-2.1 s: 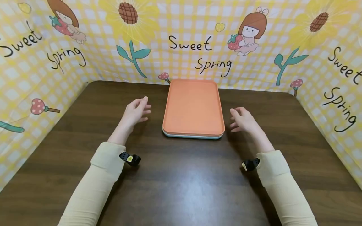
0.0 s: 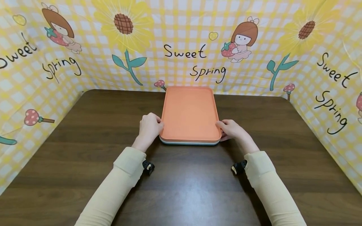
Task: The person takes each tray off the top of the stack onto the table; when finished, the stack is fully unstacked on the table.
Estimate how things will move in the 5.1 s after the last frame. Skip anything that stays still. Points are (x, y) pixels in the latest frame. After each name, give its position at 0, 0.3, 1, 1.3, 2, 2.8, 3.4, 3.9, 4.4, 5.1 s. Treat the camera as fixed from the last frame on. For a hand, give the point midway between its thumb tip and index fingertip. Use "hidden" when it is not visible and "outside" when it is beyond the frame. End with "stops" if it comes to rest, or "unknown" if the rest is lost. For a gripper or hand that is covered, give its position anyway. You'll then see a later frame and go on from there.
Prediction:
orange plastic tray: (191, 113) (185, 112) (186, 112) (180, 112) (140, 111) (114, 115) (111, 114) stops
left hand: (156, 124) (150, 122) (150, 121) (142, 122) (105, 122) (76, 124) (72, 121) (73, 122) unknown

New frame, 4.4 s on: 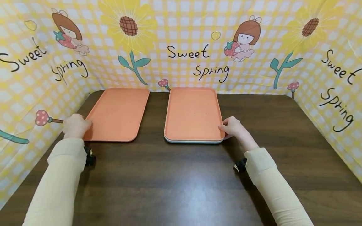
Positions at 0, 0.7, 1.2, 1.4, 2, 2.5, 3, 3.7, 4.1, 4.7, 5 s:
orange plastic tray: (194, 114) (194, 114) (194, 114) (194, 114) (194, 113) (194, 113) (189, 113) (173, 113) (169, 113) stops
teal plastic tray: (193, 143) (193, 143) (193, 143) (193, 143) (194, 142) (194, 142) (188, 142) (171, 142) (167, 142) stops
right hand: (213, 127) (213, 127) (213, 126) (213, 127) (215, 129) (215, 129) (210, 129) (195, 128) (191, 128) (190, 126) (191, 124)

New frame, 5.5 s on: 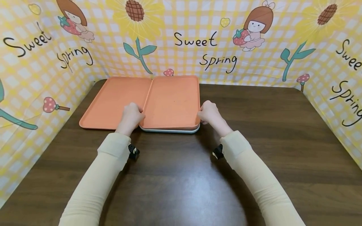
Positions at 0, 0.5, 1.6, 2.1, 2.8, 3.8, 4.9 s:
orange plastic tray: (172, 102) (172, 100) (190, 97) (222, 98) (235, 104) (227, 105) (226, 106)
right hand: (196, 114) (194, 110) (210, 106) (242, 110) (255, 115) (247, 117) (247, 121)

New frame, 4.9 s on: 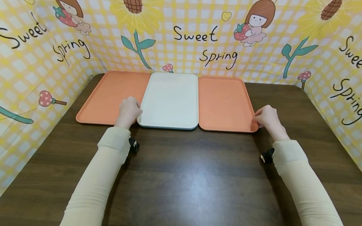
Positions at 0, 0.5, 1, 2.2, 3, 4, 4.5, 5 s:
right hand: (246, 119) (247, 118) (239, 100) (191, 103) (191, 115) (191, 113) stops

